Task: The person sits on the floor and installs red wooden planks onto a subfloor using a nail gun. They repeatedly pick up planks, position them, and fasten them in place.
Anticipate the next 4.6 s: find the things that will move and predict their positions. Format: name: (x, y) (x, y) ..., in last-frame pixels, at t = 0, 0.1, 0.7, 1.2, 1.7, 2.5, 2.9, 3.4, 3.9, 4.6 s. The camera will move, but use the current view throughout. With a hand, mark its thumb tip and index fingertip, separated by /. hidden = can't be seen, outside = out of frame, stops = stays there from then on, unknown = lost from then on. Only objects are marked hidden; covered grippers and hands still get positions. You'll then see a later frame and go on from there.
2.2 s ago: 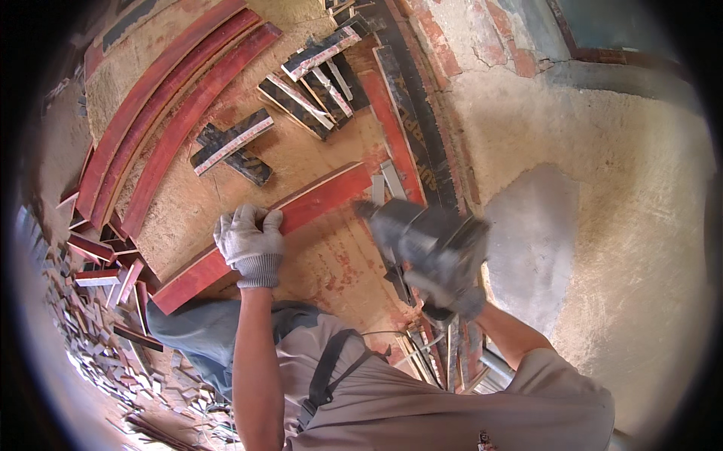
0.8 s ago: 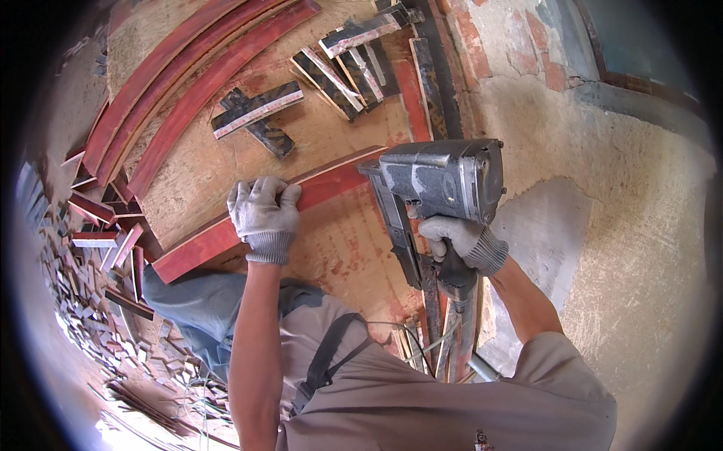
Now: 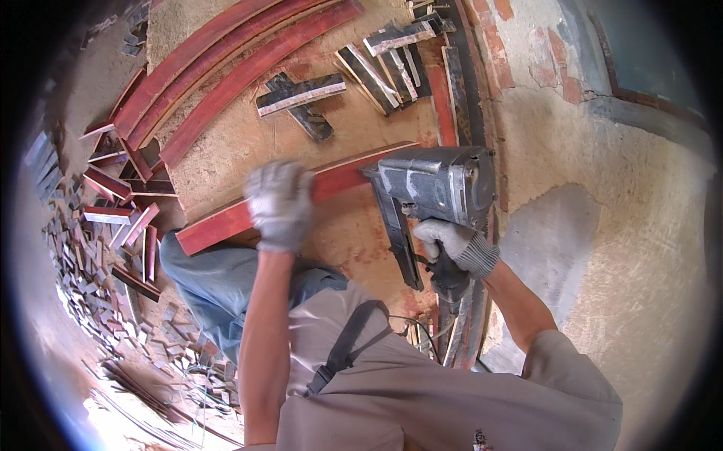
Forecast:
gray pneumatic nail gun: (429, 205) (430, 208) (429, 211) (442, 205) (421, 209) (385, 230) (358, 241) (351, 243) (333, 247) (354, 245)
red wooden plank pair: (299, 189) (297, 191) (305, 188) (331, 166) (336, 170) (338, 166) (347, 160) (361, 156) (366, 152) (257, 118)
left hand: (303, 172)/(287, 170) (226, 189)/(199, 189) (190, 221)/(187, 237) (227, 211)/(222, 210) (235, 215)/(226, 207) (255, 233)/(235, 209) (266, 237)/(245, 214) (269, 233)/(248, 213) (271, 230)/(248, 212) (136, 286)/(138, 267)
right hand: (416, 230)/(419, 241) (415, 231)/(419, 243) (411, 230)/(416, 245) (424, 221)/(428, 236) (399, 233)/(394, 237) (360, 252)/(362, 262) (341, 268)/(345, 261) (332, 273)/(336, 261) (319, 272)/(323, 257) (347, 274)/(364, 234)

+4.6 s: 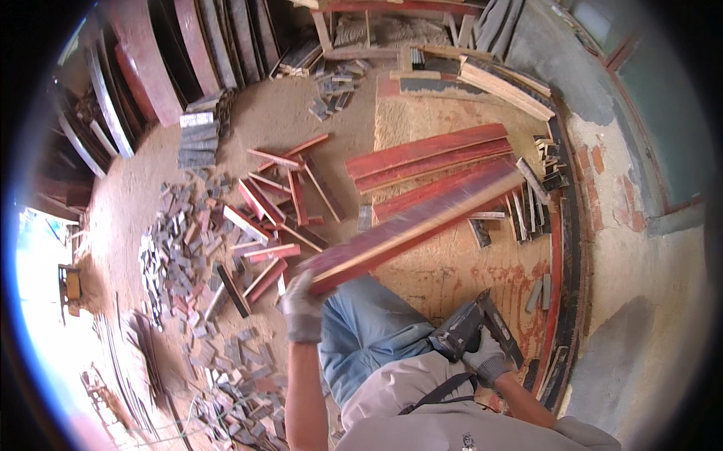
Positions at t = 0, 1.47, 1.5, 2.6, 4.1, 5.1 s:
red wooden plank pair: (416, 223) (289, 178) stops
red wooden plank pair: (434, 165) (434, 165) (434, 165) (426, 151) (470, 263) (469, 284)
left hand: (305, 275)/(312, 265) (272, 341)/(262, 340) (274, 345)/(265, 345) (295, 314)/(282, 312) (389, 286)/(366, 250) (371, 253)/(357, 257)
right hand: (463, 352)/(483, 327) (456, 161)/(436, 131) (457, 161)/(436, 131) (449, 153)/(441, 135) (552, 248)/(549, 251) (557, 277)/(555, 271)

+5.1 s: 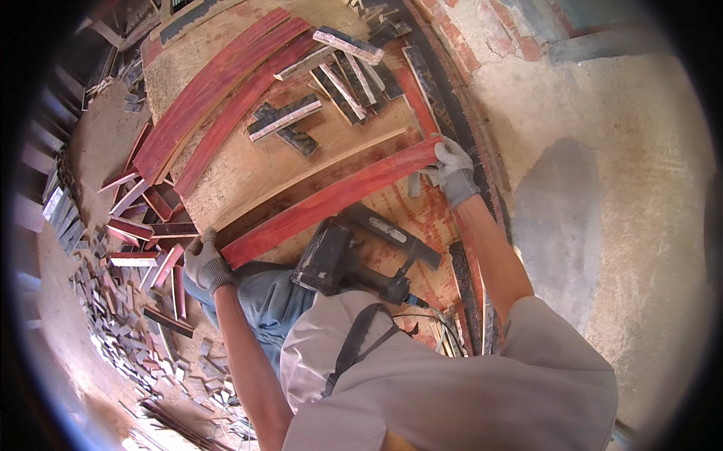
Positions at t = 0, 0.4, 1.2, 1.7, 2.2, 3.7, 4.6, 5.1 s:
gray pneumatic nail gun: (352, 257) (352, 257) (352, 257) (352, 257) (352, 257) (352, 257) (450, 205) (452, 173)
red wooden plank pair: (325, 198) (311, 188) (298, 204) (300, 206) (299, 207) (302, 202) stops
left hand: (209, 230)/(202, 240) (200, 237)/(204, 238) (196, 255)/(189, 252) (193, 256)/(188, 255) (192, 258)/(187, 257) (296, 196)/(293, 194) stops
right hand: (438, 142)/(431, 134) (412, 138)/(412, 131) (396, 154)/(399, 146) (395, 159)/(397, 151) (393, 152)/(395, 147) (392, 154)/(392, 152) (436, 232)/(440, 237) (444, 196)/(447, 206)

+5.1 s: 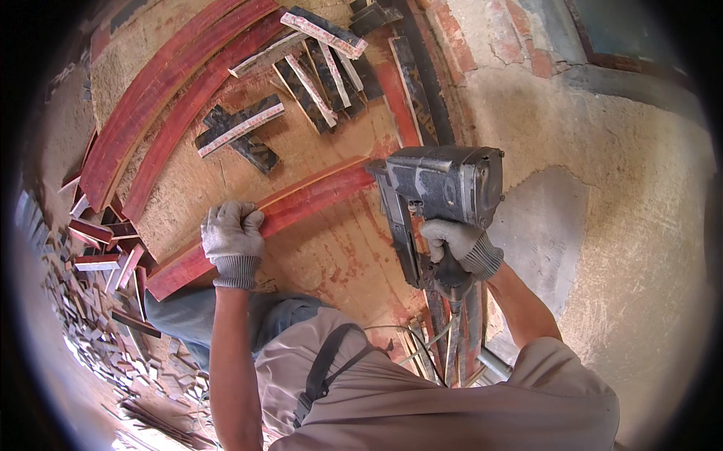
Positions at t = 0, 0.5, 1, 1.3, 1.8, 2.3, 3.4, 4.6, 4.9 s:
gray pneumatic nail gun: (435, 206) (416, 212) (400, 219) (378, 227) (358, 237) (365, 232) (351, 249) (316, 277) (315, 282)
red wooden plank pair: (264, 219) (260, 221) (252, 222) (250, 224) (249, 226) (264, 213) (293, 202) (290, 210) (288, 205)
left hand: (253, 214)/(250, 209) (256, 212)/(250, 211) (256, 210)/(252, 208) (261, 208)/(253, 209) (261, 208)/(253, 209) (152, 267)/(149, 274) (219, 251)/(207, 248) (245, 269)/(222, 256) (250, 265)/(226, 255)
right hand: (422, 228)/(425, 239) (400, 239)/(407, 258) (384, 246)/(392, 265) (369, 254)/(379, 271) (349, 260)/(355, 275) (345, 260)/(354, 276) (341, 275)/(354, 291) (312, 299)/(325, 313) (310, 305)/(325, 318)

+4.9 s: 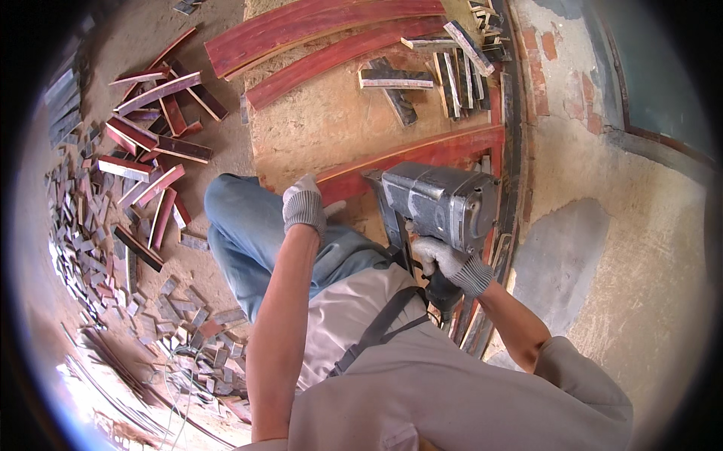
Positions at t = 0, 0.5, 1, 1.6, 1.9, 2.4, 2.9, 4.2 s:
gray pneumatic nail gun: (432, 220) (417, 221) (413, 221) (402, 234) stops
red wooden plank pair: (404, 160) (411, 155) (412, 154) (234, 62) (157, 93) stops
red wooden plank pair: (323, 25) (323, 25) (323, 25) (323, 25) (323, 25) (321, 26) (341, 96) (372, 155)
left hand: (339, 204)/(316, 188) (342, 207)/(318, 189) (338, 205)/(321, 191) (141, 231)/(159, 211) (408, 217)/(415, 159) (618, 406)/(668, 318) (283, 161)/(209, 130) (254, 155)/(225, 159)
right hand: (412, 243)/(420, 260) (398, 242)/(404, 253) (398, 245)/(405, 255) (394, 264)/(414, 229) (412, 182)/(416, 179) (363, 25)/(346, 4) (364, 101)/(372, 81) (451, 175)/(458, 159)

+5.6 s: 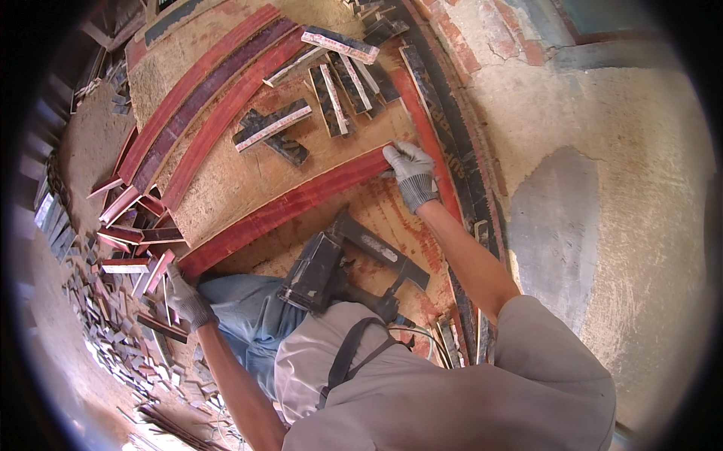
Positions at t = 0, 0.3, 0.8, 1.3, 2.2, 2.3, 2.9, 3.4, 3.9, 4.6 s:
gray pneumatic nail gun: (342, 271) (342, 271) (342, 271) (342, 271) (342, 271) (342, 271) (342, 271) (357, 268) (460, 180) (443, 182)
red wooden plank pair: (282, 209) (287, 205) (294, 202) (294, 200) (291, 198) (288, 192) (295, 194) (295, 195) (297, 194) (291, 196)
left hand: (173, 263)/(178, 259) (184, 263)/(179, 261) (183, 267)/(177, 265) (182, 269)/(177, 267) (183, 265)/(171, 261) (234, 239)/(221, 223) (279, 204)/(274, 203) stops
right hand: (387, 147)/(387, 142) (391, 152)/(393, 144) (391, 157)/(392, 149) (389, 152)/(389, 149) (389, 150)/(387, 146) (390, 149)/(389, 146) (394, 161)/(401, 147) (354, 295)/(370, 249) (450, 202)/(460, 213) (436, 207)/(452, 219)

